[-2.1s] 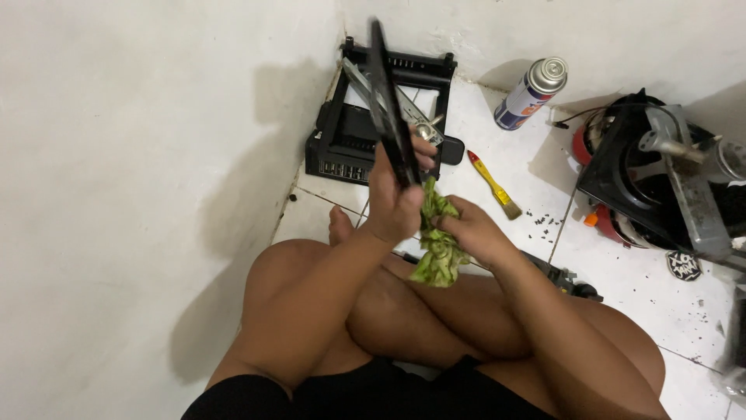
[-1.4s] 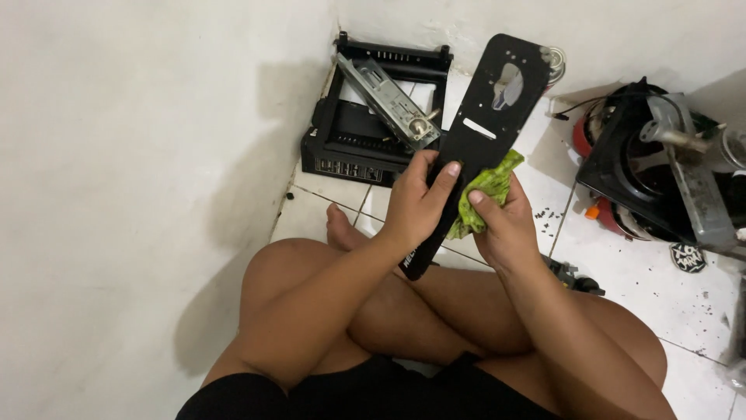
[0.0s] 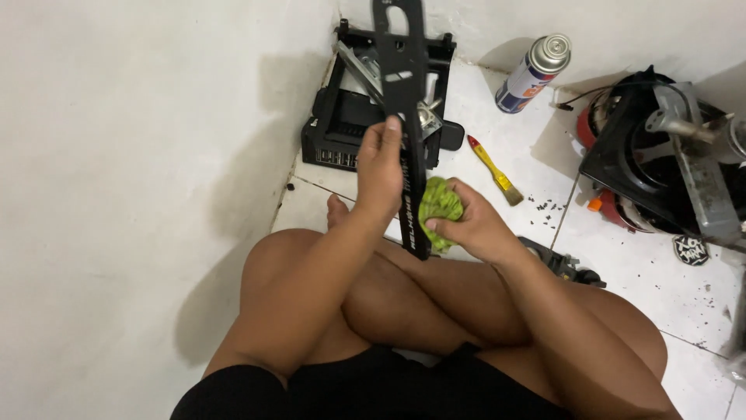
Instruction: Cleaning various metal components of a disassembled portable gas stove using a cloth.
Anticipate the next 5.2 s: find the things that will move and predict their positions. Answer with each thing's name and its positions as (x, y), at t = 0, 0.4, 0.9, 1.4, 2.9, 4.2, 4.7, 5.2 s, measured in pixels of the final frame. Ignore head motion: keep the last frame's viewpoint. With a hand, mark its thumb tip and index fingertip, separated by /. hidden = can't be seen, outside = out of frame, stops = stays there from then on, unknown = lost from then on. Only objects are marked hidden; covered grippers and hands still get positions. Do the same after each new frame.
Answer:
long black stove front panel: (409, 123) (383, 107) (433, 112) (496, 167) (441, 131) (434, 130) (442, 133) (444, 135)
green cloth: (441, 210) (451, 217) (439, 186) (563, 133) (504, 274) (503, 192) (459, 148) (445, 155)
left hand: (396, 120)/(403, 132) (373, 107)/(378, 119) (422, 138)/(412, 121) (473, 192)/(479, 150) (422, 147)/(416, 114) (409, 134)/(414, 115) (424, 145)/(426, 128) (427, 148)/(428, 133)
right hand: (427, 227)/(435, 203) (451, 225)/(445, 207) (433, 201)/(443, 183) (565, 143)/(583, 117) (525, 304)/(522, 253) (520, 211)/(505, 165) (444, 182)/(447, 160) (452, 180)/(449, 163)

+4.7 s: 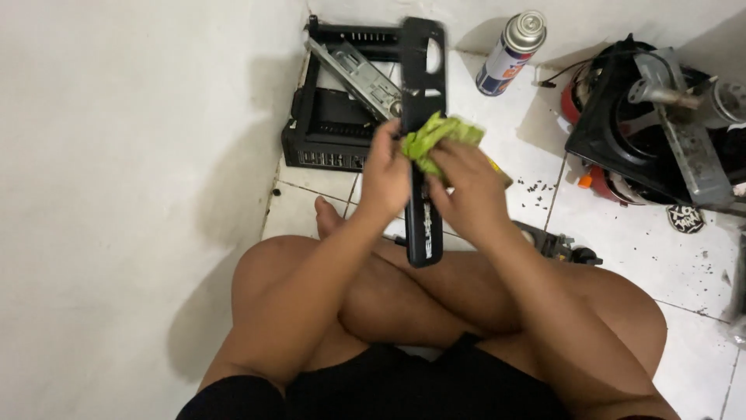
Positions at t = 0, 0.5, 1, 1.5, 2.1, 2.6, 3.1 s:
long black stove front panel: (423, 126) (425, 127) (406, 121) (368, 107) (408, 121) (366, 109) (373, 111)
green cloth: (441, 140) (428, 148) (411, 179) (419, 215) (445, 160) (418, 177) (423, 156)
left hand: (405, 140)/(407, 121) (409, 142)/(410, 127) (399, 133)/(394, 125) (351, 117)/(351, 112) (391, 134)/(391, 129) (351, 122)/(349, 117) (368, 127)/(361, 122)
right hand: (429, 176)/(430, 153) (437, 174)/(432, 156) (427, 199)/(418, 181) (434, 228)/(426, 215) (452, 173)/(457, 156) (425, 203)/(423, 183) (422, 199)/(428, 154)

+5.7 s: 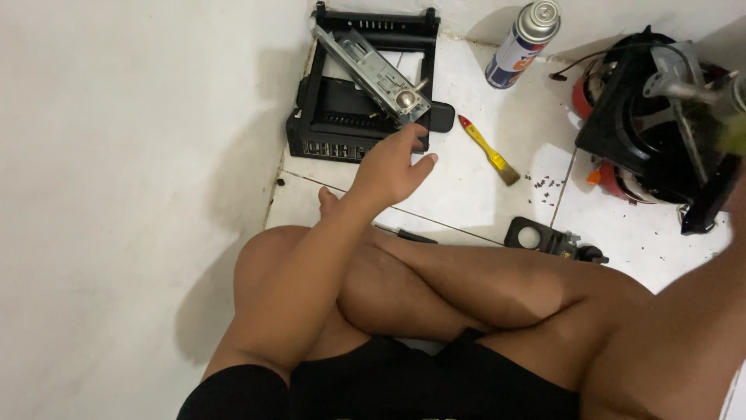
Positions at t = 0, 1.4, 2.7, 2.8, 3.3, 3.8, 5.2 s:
long black stove front panel: (720, 187) (723, 170) stops
green cloth: (730, 126) (496, 180) (505, 168) (504, 165) (475, 125) (452, 145) (507, 130)
silver metal bracket with valve: (372, 76) (379, 77) (375, 52) (377, 61) (409, 133) (428, 160) (415, 159)
left hand: (430, 160)/(421, 134) (374, 79)/(340, 82) (355, 106)/(368, 67) (354, 88)/(374, 63) (406, 80)/(393, 99) (446, 113)/(423, 117) (438, 113)/(418, 121)
right hand: (740, 135)/(730, 145) (501, 184)/(506, 167) (513, 173)/(515, 155) (509, 170)/(514, 151) (489, 161)/(487, 121) (466, 174)/(456, 144) (518, 132)/(537, 96)

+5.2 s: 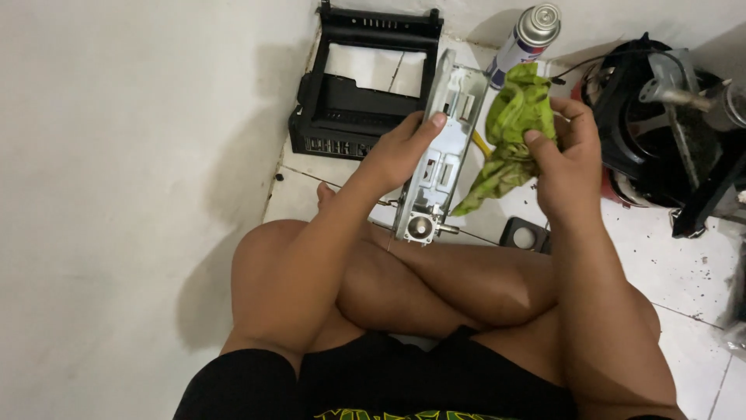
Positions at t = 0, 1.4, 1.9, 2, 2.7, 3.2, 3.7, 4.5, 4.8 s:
green cloth: (513, 131) (529, 118) (518, 105) (519, 106) (601, 107) (484, 142) (450, 180) (511, 142) (507, 154)
silver metal bracket with valve: (443, 149) (451, 161) (457, 178) (458, 179) (459, 149) (426, 114) (428, 113) (466, 129) (477, 124)
left hand: (448, 109)/(423, 117) (457, 134)/(447, 136) (489, 141)/(456, 137) (488, 142)/(456, 137) (462, 115)/(451, 115) (391, 82)/(408, 81) (392, 85)/(414, 78) (435, 102)/(436, 100) (470, 139)/(404, 87)
right hand: (524, 133)/(544, 97) (535, 144)/(549, 118) (476, 143)/(486, 136) (477, 143)/(491, 135) (564, 129)/(586, 103) (491, 173)/(489, 143) (477, 197)/(450, 171) (513, 136)/(516, 130) (507, 147)/(511, 119)

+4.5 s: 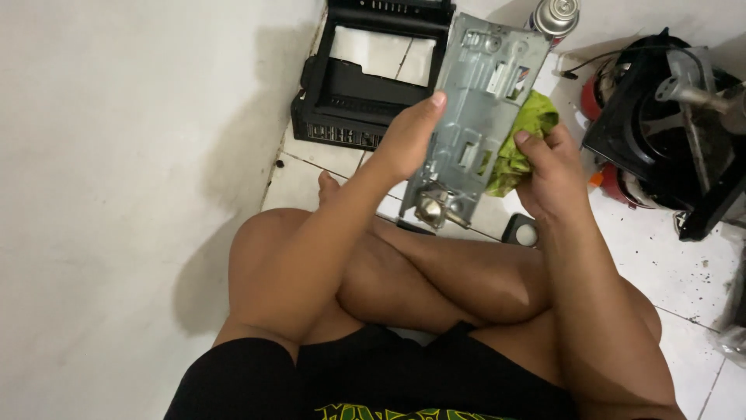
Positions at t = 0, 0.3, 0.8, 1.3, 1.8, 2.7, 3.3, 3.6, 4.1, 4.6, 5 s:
green cloth: (522, 138) (517, 150) (489, 144) (519, 135) (485, 122) (509, 106) (482, 117) (420, 183) (425, 160) (475, 144) (495, 133)
silver metal bracket with valve: (476, 123) (488, 118) (446, 116) (423, 122) (460, 167) (462, 174) (452, 151) (383, 104) (397, 88) (406, 107) (446, 98)
left hand: (446, 93)/(446, 91) (480, 133)/(413, 77) (468, 137)/(423, 57) (389, 76)/(437, 79) (458, 111)/(471, 103) (476, 131)/(470, 107) (437, 113)/(452, 87) (343, 61)/(376, 43) (364, 64)/(383, 45) (385, 70)/(368, 55) (412, 78)/(405, 61)
right hand: (524, 131)/(528, 125) (518, 143)/(523, 113) (492, 152)/(499, 122) (520, 160)/(543, 114) (490, 139)/(493, 108) (518, 130)/(525, 100) (475, 163)/(473, 124) (453, 213)/(430, 187) (444, 207)/(423, 175) (476, 173)/(484, 130) (488, 166)/(492, 119)

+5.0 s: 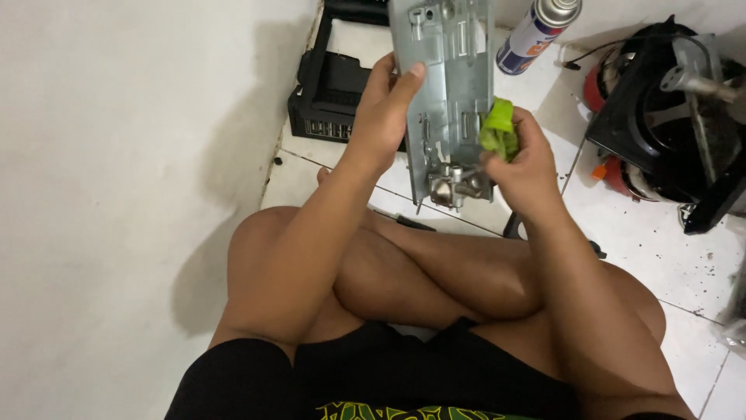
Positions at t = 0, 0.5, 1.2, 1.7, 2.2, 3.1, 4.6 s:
green cloth: (499, 128) (526, 119) (554, 109) (591, 104) (604, 104) stops
silver metal bracket with valve: (449, 93) (471, 89) (507, 82) (550, 79) (562, 75) stops
left hand: (414, 73)/(407, 55) (439, 109)/(436, 57) (463, 148)/(456, 83) (482, 181)/(473, 88) (486, 166)/(476, 86) (477, 157)/(489, 127) (472, 144)/(488, 127)
right hand: (491, 161)/(495, 114) (511, 151)/(521, 105) (539, 138)/(553, 94) (570, 122)/(593, 94) (575, 121)/(600, 96) (584, 130)/(598, 90) (581, 131)/(601, 96)

